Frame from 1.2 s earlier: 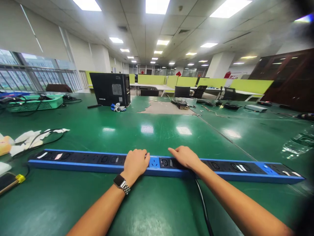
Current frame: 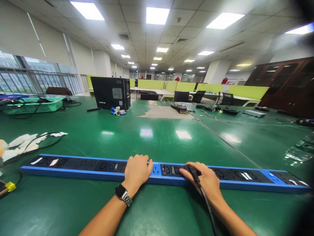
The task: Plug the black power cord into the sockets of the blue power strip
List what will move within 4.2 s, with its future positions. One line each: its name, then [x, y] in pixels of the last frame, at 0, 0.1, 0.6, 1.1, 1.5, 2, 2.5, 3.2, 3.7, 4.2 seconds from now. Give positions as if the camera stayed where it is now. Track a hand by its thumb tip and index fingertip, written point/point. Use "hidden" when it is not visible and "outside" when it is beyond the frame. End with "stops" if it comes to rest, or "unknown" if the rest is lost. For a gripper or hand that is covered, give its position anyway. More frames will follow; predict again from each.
black power cord with plug: [196, 178] [221, 172] [198, 176] [197, 180] [199, 186] [198, 186] [196, 180] [215, 169] [199, 177] [196, 177]
right hand: [186, 165]/[188, 165] [197, 157]/[194, 161] [181, 167]/[183, 166] [183, 156]/[182, 165] [177, 158]/[182, 171] [184, 153]/[180, 159] [182, 172]/[185, 167] [198, 155]/[194, 159] [184, 167]/[185, 165] [194, 166]/[184, 160]

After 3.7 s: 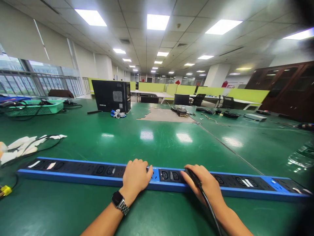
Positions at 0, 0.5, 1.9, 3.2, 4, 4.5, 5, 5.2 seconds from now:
black power cord with plug: [198, 183] [194, 183] [195, 186] [193, 183] [198, 172] [159, 174] [156, 182] [156, 182]
left hand: [151, 166]/[146, 172] [151, 165]/[146, 171] [197, 190]/[184, 172] [174, 194]/[167, 174] [177, 197]/[169, 169] [141, 188]/[138, 165] stops
right hand: [183, 173]/[183, 170] [192, 172]/[183, 165] [191, 158]/[189, 167] [180, 175]/[183, 170] [182, 156]/[180, 160] [148, 163]/[153, 169] [153, 178]/[154, 165] [157, 167]/[151, 159]

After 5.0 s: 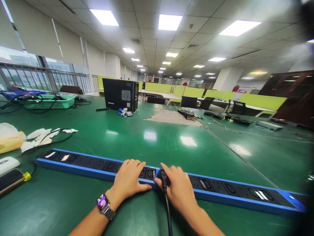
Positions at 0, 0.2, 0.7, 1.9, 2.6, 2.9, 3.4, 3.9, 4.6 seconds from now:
black power cord with plug: [164, 184] [165, 183] [163, 192] [168, 184] [164, 182] [165, 184] [164, 186] [164, 188] [164, 185]
right hand: [161, 179]/[162, 166] [166, 169]/[160, 160] [148, 161]/[153, 169] [159, 165]/[159, 173] [156, 168]/[158, 171] [163, 191]/[158, 165] [150, 162]/[154, 167] [153, 163]/[154, 168] [156, 179]/[160, 171]

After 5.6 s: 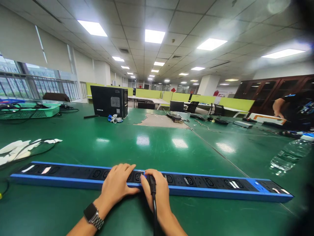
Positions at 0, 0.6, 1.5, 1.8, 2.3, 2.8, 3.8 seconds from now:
black power cord with plug: [153, 189] [145, 193] [110, 185] [109, 185] [103, 177] [111, 188] [112, 191]
left hand: [137, 186]/[136, 167] [144, 193]/[149, 193] [114, 181]/[121, 170] [113, 183]/[119, 171] [110, 178]/[112, 165] [113, 187]/[122, 173] [131, 165]/[125, 174]
right hand: [143, 178]/[143, 177] [147, 182]/[148, 167] [146, 179]/[146, 176] [146, 179]/[146, 178] [146, 179]/[146, 179] [146, 179]/[145, 179] [146, 178]/[146, 175]

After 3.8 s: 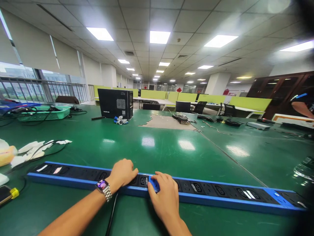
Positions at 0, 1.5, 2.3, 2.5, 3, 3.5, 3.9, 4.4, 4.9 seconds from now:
black power cord with plug: [117, 194] [112, 178] [115, 179] [114, 178] [118, 184] [119, 184] [115, 191] [115, 194] [118, 186]
left hand: [135, 168]/[130, 177] [123, 167]/[121, 173] [127, 168]/[125, 174] [127, 168]/[126, 173] [130, 175]/[130, 173] [126, 162]/[128, 165] [136, 166]/[130, 177] [137, 165]/[131, 176] [126, 188]/[125, 173]
right hand: [151, 182]/[150, 179] [145, 186]/[149, 174] stops

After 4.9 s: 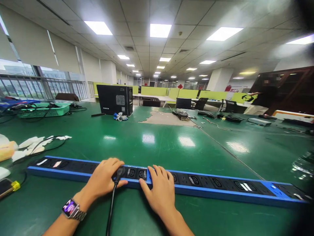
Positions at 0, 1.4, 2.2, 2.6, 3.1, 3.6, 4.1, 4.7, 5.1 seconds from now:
black power cord with plug: [117, 180] [117, 179] [113, 187] [114, 183] [117, 179] stops
left hand: [124, 182]/[124, 167] [127, 174]/[125, 170] [140, 166]/[132, 170] [134, 163]/[129, 171] [115, 173]/[121, 162] [125, 168]/[122, 169] [125, 167]/[122, 169] [128, 170]/[123, 170] [125, 169]/[123, 170]

